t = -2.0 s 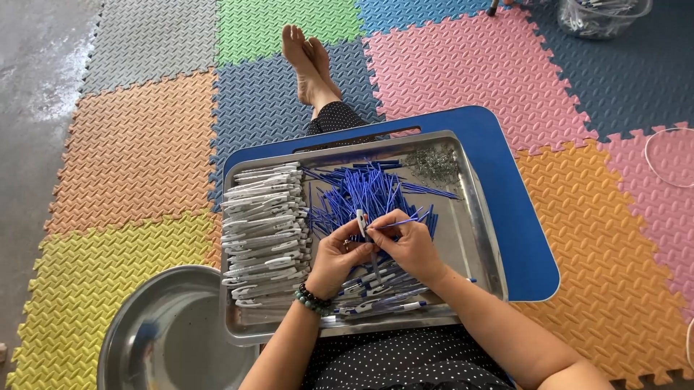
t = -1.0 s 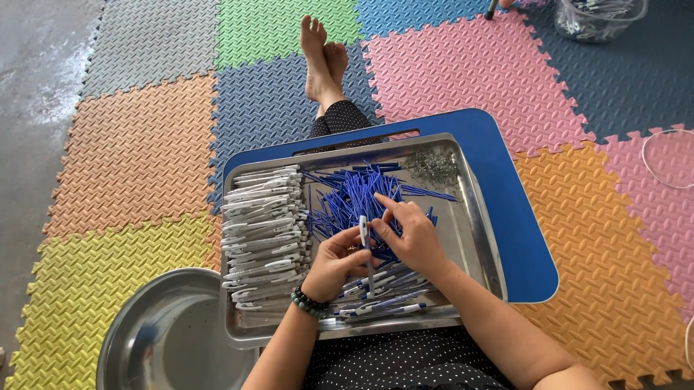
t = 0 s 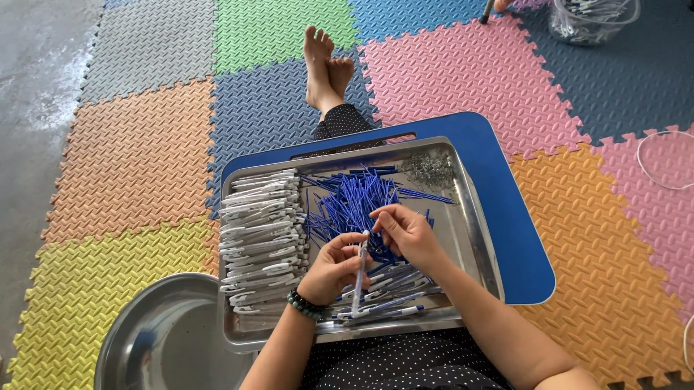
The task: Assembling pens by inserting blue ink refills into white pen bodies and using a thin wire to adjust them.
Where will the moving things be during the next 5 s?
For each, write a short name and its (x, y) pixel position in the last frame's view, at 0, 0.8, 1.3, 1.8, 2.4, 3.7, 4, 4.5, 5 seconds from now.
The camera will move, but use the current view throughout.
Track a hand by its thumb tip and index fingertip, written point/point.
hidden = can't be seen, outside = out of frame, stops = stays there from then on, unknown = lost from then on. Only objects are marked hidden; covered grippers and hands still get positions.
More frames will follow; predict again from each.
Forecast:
white pen body: (360, 273) (348, 280) (351, 278) (362, 281) (289, 221) hidden hidden hidden hidden
white pen body: hidden hidden hidden hidden hidden hidden (389, 270) (353, 252) (357, 251)
thin blue rod tool: (375, 225) (377, 228) (434, 178) (475, 162) (475, 169) (482, 169) (489, 167) (387, 220) (384, 225)
left hand: (359, 260)/(363, 234) (349, 260)/(357, 249) (352, 257)/(358, 247) (362, 262)/(367, 252) (276, 214)/(267, 210) (365, 288)/(363, 285) (362, 273)/(363, 264) (331, 226)/(339, 217) (348, 239)/(349, 215)
right hand: (381, 211)/(373, 214) (378, 229)/(368, 221) (432, 176)/(432, 174) (472, 157)/(469, 159) (472, 165)/(468, 169) (478, 167)/(477, 168) (481, 167)/(483, 167) (364, 236)/(369, 231) (363, 240)/(365, 234)

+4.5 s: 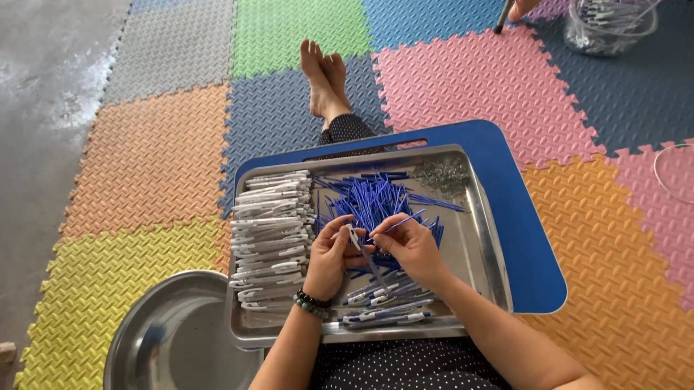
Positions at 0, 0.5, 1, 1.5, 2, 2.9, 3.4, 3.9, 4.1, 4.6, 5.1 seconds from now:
white pen body: (364, 253) (368, 252) (371, 258) (368, 252) (369, 254) (375, 272) (376, 293) (377, 297) (375, 310) (369, 287) (350, 271)
thin blue rod tool: (399, 222) (395, 227) (396, 234) (391, 265) (397, 234) hidden hidden (396, 235) (406, 216) (399, 237) (392, 258)
left hand: (343, 227)/(350, 218) (360, 240)/(360, 217) (360, 242)/(359, 218) (360, 241)/(357, 219) (358, 240)/(359, 219) (372, 255)/(376, 244) (380, 272)/(388, 250) (379, 277)/(390, 259) (379, 291)/(395, 277) (364, 264)/(375, 245) (360, 247)/(368, 237)
right hand: (376, 237)/(380, 233) (375, 241)/(377, 236) (372, 250)/(378, 242) (374, 255)/(369, 253) (370, 248)/(374, 240) (380, 225)/(381, 236) (455, 182)/(444, 183) (402, 205)/(397, 210) (419, 198)/(410, 199) (384, 226)/(374, 237) (389, 225)/(382, 239)

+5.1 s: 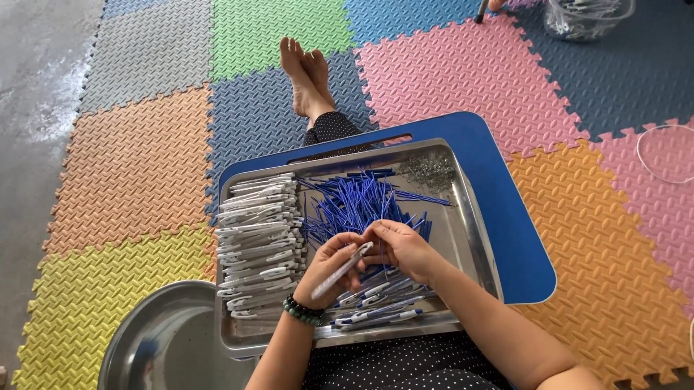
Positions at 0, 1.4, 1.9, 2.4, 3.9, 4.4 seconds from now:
white pen body: (342, 271) (261, 225) hidden hidden hidden hidden
white pen body: hidden hidden hidden hidden (346, 223) (373, 249)
thin blue rod tool: (383, 256) (456, 168) (437, 186) hidden (393, 208) (389, 203)
left hand: (351, 247)/(359, 236) (264, 239)/(276, 229) (356, 298)/(352, 290) (351, 298)/(346, 291) (329, 229)/(319, 220) (364, 254)/(364, 228)
right hand: (379, 223)/(372, 238) (450, 167)/(444, 169) (436, 185)/(426, 194) (406, 262)/(416, 258) (371, 223)/(380, 227) (375, 231)/(386, 230)

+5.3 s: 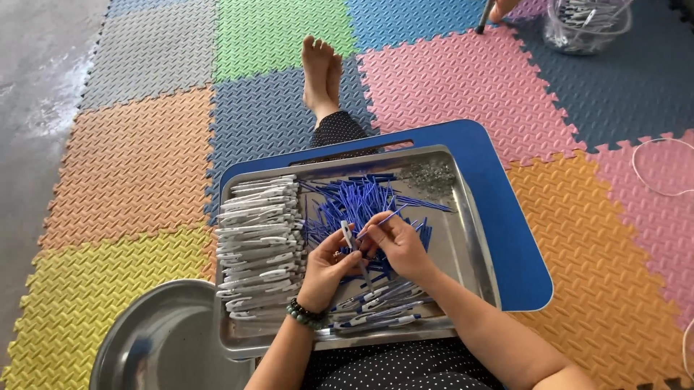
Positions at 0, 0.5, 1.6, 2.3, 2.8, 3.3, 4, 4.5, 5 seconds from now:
white pen body: (356, 251) (357, 251) (353, 249) (368, 268) (363, 274) (361, 280) (333, 270) (334, 283) (331, 279)
blue ink refill: hidden hidden hidden hidden (372, 233) (386, 210) hidden hidden hidden
left hand: (358, 252)/(351, 225) (355, 251)/(350, 227) (355, 250)/(349, 228) (369, 272)/(369, 247) (364, 271)/(369, 249) (362, 270)/(364, 238) (336, 250)/(344, 249) (337, 259)/(342, 255) (333, 261)/(343, 260)
right hand: (369, 227)/(366, 228) (361, 241)/(363, 236) (369, 241)/(372, 201) (370, 224)/(373, 233) (374, 223)/(372, 229) (380, 211)/(377, 207) (364, 234)/(358, 228) (369, 232)/(359, 229) (375, 226)/(367, 231)

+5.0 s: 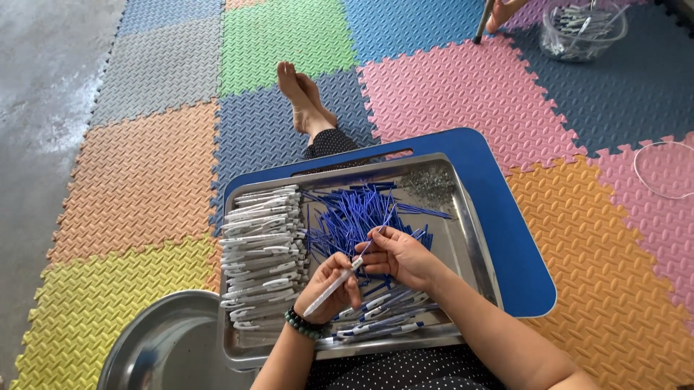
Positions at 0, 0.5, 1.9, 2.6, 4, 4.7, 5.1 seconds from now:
white pen body: (334, 286) (329, 268) hidden hidden hidden hidden hidden
white pen body: hidden hidden hidden (349, 269) (363, 261) (355, 256) (369, 281)
thin blue rod tool: (375, 234) (372, 249) (466, 185) (433, 198) (392, 240) (389, 222) hidden
left hand: (336, 268)/(347, 266) (327, 254)/(345, 251) (347, 288)/(347, 287) (338, 270)/(337, 257) (353, 245)/(352, 227) (346, 242)/(346, 227) (368, 264)/(371, 253)
right hand: (378, 232)/(370, 238) (372, 241)/(369, 242) (460, 185)/(456, 186) (433, 199)/(420, 203) (363, 253)/(367, 247) (376, 250)/(379, 212) (378, 243)/(374, 247)

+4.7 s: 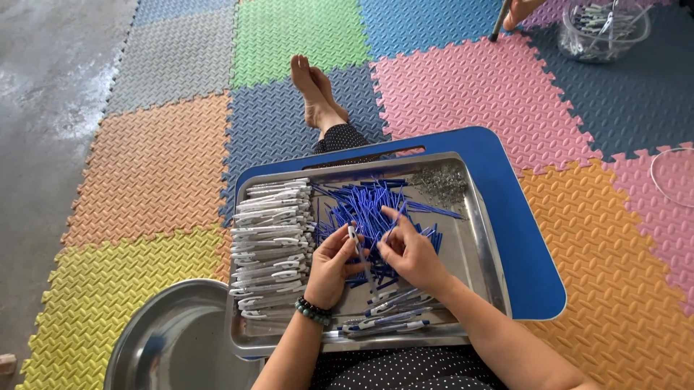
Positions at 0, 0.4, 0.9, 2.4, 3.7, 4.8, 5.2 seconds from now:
white pen body: (360, 253) (374, 279) (374, 296) (368, 293) (356, 286) (271, 240) hidden
thin blue rod tool: (395, 221) hidden hidden (396, 232) hidden (475, 184) (472, 184)
blue ink refill: hidden (377, 242) (391, 246) hidden hidden hidden hidden
left hand: (351, 240)/(351, 224) (373, 262)/(377, 251) (379, 276)/(387, 268) (369, 263)/(376, 254) (363, 258)/(367, 258) (277, 249)/(280, 235) (306, 258)/(307, 244)
right hand: (381, 248)/(385, 210) (383, 241)/(379, 246) (400, 223)/(392, 228) (398, 227)/(390, 237) (414, 226)/(412, 215) (463, 185)/(470, 182) (459, 183)/(467, 182)

